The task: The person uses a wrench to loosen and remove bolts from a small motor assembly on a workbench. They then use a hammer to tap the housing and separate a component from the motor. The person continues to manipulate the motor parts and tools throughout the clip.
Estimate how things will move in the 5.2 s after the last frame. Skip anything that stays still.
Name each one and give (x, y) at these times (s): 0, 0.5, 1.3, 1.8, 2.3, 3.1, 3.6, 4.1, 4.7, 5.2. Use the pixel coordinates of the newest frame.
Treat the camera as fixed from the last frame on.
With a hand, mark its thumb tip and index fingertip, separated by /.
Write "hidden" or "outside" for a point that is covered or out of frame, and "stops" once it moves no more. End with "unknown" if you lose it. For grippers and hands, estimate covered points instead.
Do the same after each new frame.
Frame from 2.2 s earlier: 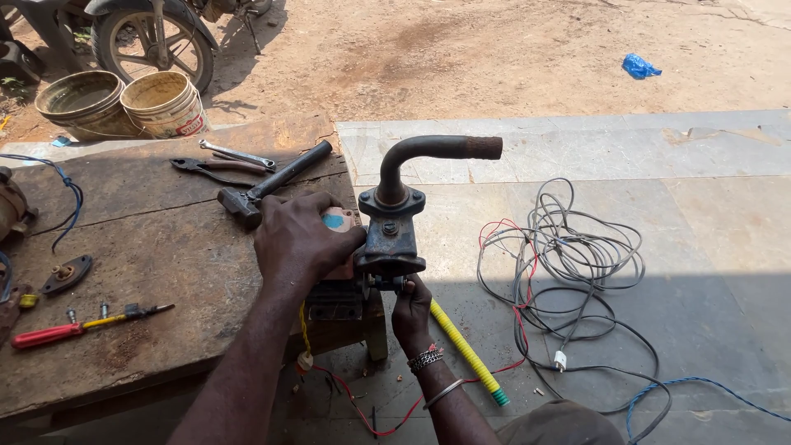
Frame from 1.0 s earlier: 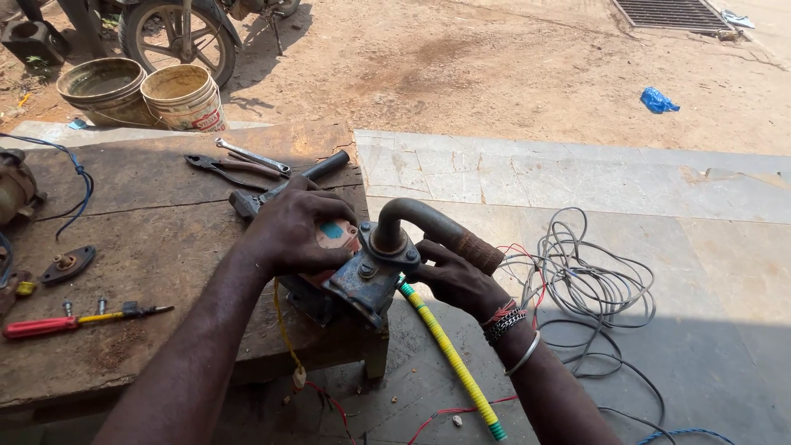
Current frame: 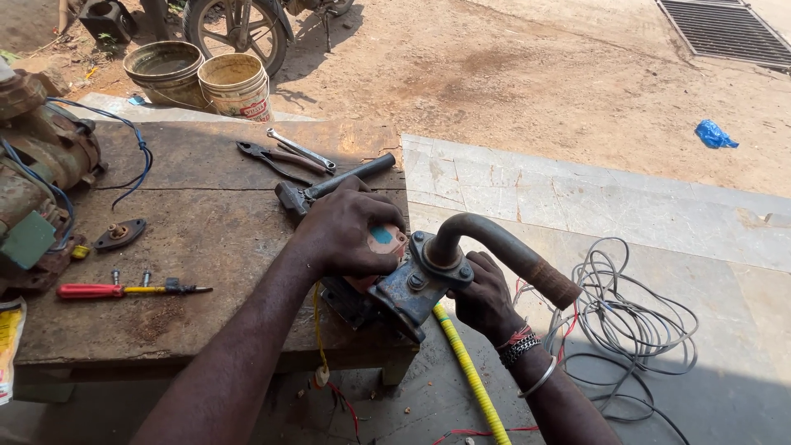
small pump motor with pink cover and bent pipe: (391, 274) (393, 277) (397, 271) (398, 271) (397, 276) (403, 273) (403, 274) (406, 276) (407, 268) (413, 269)
small open-end wrench: hidden hidden hidden hidden hidden hidden hidden hidden (506, 283) (507, 121)
left hand: (396, 266)/(398, 230) (398, 267)/(397, 232) (419, 240)/(384, 187) (412, 255)/(391, 215) (407, 252)/(387, 221) (413, 252)/(394, 218) (414, 254)/(394, 215) (416, 255)/(399, 221) (418, 250)/(401, 212) (339, 226)/(332, 198)
right hand: (446, 283)/(443, 279) (445, 304)/(429, 311) (457, 292)/(464, 281) (445, 287)/(443, 274) (448, 303)/(433, 296) (463, 280)/(459, 268) (458, 279)/(456, 268) (451, 277)/(456, 261) (478, 291)/(495, 291) (492, 116)/(529, 156)

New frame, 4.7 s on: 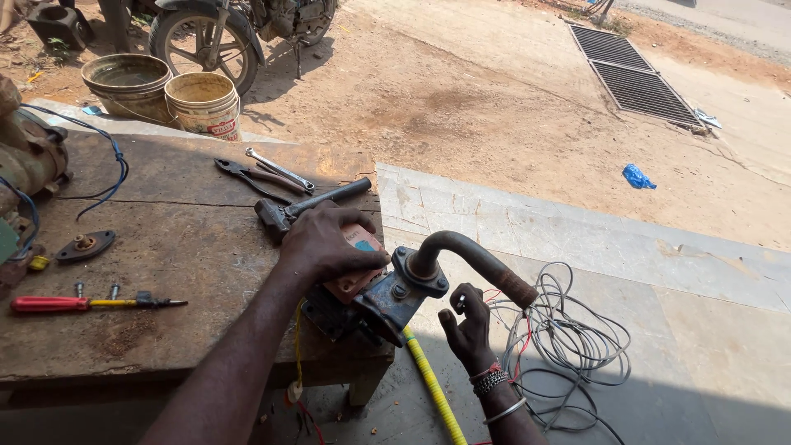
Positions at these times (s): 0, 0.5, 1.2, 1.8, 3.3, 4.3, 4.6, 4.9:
small pump motor with pink cover and bent pipe: (373, 284) (380, 284) (394, 282) (394, 281) (345, 294) (332, 291) (321, 285) (312, 286)
small open-end wrench: (461, 300) (465, 156) (488, 154) (485, 163) hidden hidden hidden hidden
short black sledge hammer: (307, 205) (307, 205) (307, 205) (307, 205) (307, 205) (425, 379) (394, 384) (393, 366)
left hand: (385, 267)/(368, 233) (311, 243)/(303, 217) (309, 238)/(315, 248) (314, 241)/(327, 245) (255, 260)/(273, 260) (245, 269)/(255, 257) (244, 273)/(245, 254) (235, 269)/(244, 250)
right hand: (436, 307)/(452, 307) (453, 152)/(482, 187) (478, 157)/(505, 188) (472, 164)/(501, 195) (388, 269)/(387, 254) (437, 362)/(421, 356) (397, 369)/(395, 368) (394, 341)/(388, 352)

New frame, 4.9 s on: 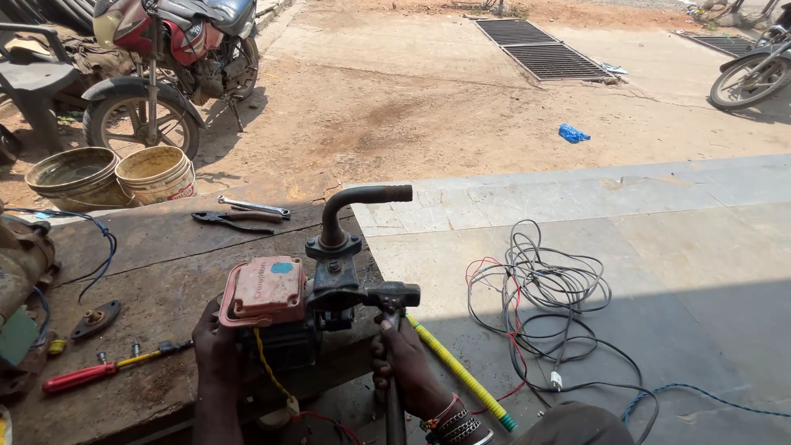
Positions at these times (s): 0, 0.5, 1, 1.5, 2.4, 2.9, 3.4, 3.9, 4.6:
small pump motor with pink cover and bent pipe: (305, 297) (297, 302) (308, 304) (314, 300) (308, 293) (310, 294) (301, 301) (289, 301) (299, 299)
short black sledge hammer: (393, 334) (380, 316) (398, 342) (419, 352) (386, 367) (406, 364) (382, 334) (399, 345) (380, 253)
left hand: (231, 299)/(234, 284) (223, 304)/(230, 292) (218, 310)/(238, 301) (222, 302)/(238, 293) (215, 293)/(232, 301) (220, 324)/(232, 299) (214, 332)/(218, 300) (198, 291)/(226, 298) (208, 281)/(236, 297)
right hand: (391, 319)/(389, 331) (379, 300)/(377, 308) (398, 338)/(392, 336) (421, 345)/(410, 337) (376, 364)/(363, 358) (402, 360)/(391, 357) (373, 339)/(372, 339) (390, 342)/(388, 346) (339, 257)/(337, 239)

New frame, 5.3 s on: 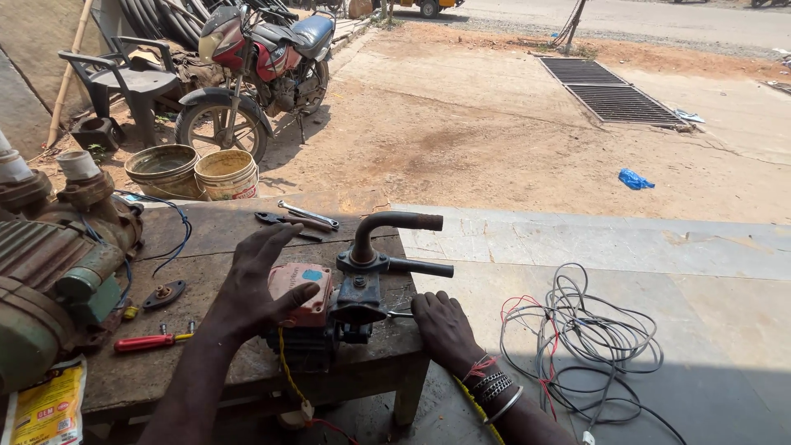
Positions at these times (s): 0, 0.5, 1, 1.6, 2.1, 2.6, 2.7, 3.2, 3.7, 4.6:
small pump motor with pink cover and bent pipe: (331, 304) (343, 292) (389, 295) (384, 281) (393, 282) (398, 282) (398, 282) (397, 282) (396, 283) (386, 286)
small open-end wrench: (405, 314) (452, 380) (471, 374) (441, 332) (434, 312) (435, 311) (435, 311) (432, 309) (433, 311) (431, 319)
left hand: (318, 288)/(297, 227) (347, 302)/(337, 228) (380, 306)/(400, 241) (388, 297)/(389, 226) (396, 293)/(396, 225) (397, 293)/(400, 226) (401, 293)/(400, 225) (393, 296)/(400, 227) stops
right hand: (421, 318)/(418, 309) (458, 394)/(447, 399) (475, 383)/(463, 390) (446, 337)/(444, 328) (435, 320)/(436, 315) (438, 324)/(439, 307) (437, 324)/(437, 308) (430, 325)/(435, 313) (425, 317)/(425, 304) (440, 324)/(445, 327)

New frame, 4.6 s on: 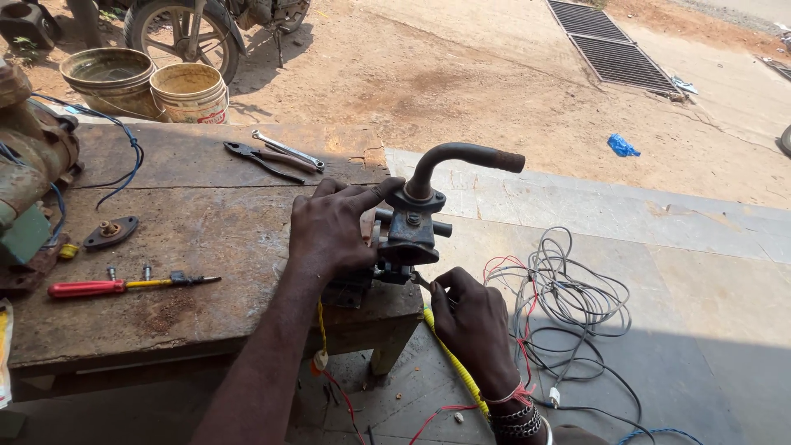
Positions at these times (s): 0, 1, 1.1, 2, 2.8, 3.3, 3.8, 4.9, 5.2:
small pump motor with pink cover and bent pipe: (378, 245) (381, 243) (382, 244) (374, 247) (366, 247) stops
small open-end wrench: (424, 283) (418, 281) (417, 281) (418, 283) (409, 282) (401, 316) (403, 277) (419, 279) hidden
left hand: (381, 252)/(396, 181) (386, 246)/(399, 179) (382, 246)/(398, 177) (369, 246)/(396, 183) (378, 253)/(388, 183) (373, 249)/(385, 184) (377, 254)/(384, 181) (365, 247)/(384, 181) (372, 248)/(382, 182)
right hand: (434, 289)/(439, 292) (417, 292)/(427, 299) (415, 294)/(425, 306) (416, 288)/(413, 270) (417, 288)/(417, 280) (417, 329)/(414, 322) (396, 271)/(386, 282) (402, 279)/(399, 279) (402, 275)/(395, 269)

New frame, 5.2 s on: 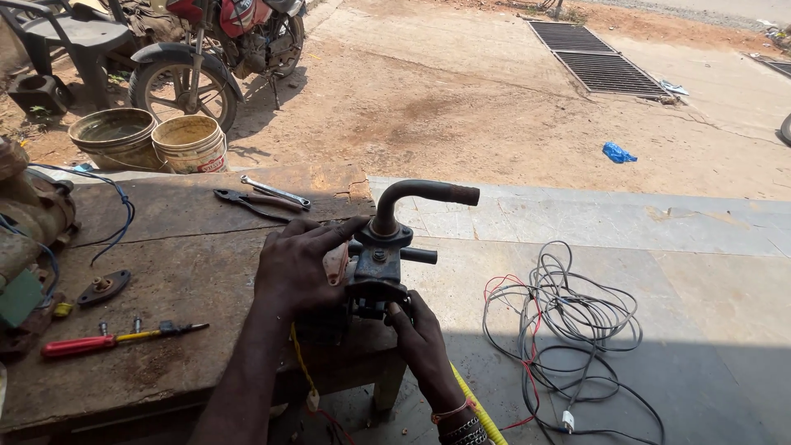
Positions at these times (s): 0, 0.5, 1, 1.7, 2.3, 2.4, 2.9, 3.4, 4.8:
small open-end wrench: hidden hidden hidden hidden (389, 321) (389, 322) (393, 328) (365, 333) (369, 322)
left hand: (357, 282)/(361, 217) (363, 286)/(366, 216) (360, 283)/(366, 215) (361, 280)/(365, 216) (346, 272)/(364, 222) (342, 273)/(360, 224) (339, 275)/(360, 223) (343, 264)/(356, 220) (356, 275)/(357, 233)
right hand: (390, 306)/(384, 300) (390, 304)/(387, 307) (391, 310)/(387, 311) (386, 306)/(380, 313) (372, 320)/(373, 312) (366, 318)/(365, 317) (394, 327)/(393, 332) (377, 340)/(385, 333) (363, 345)/(364, 328)

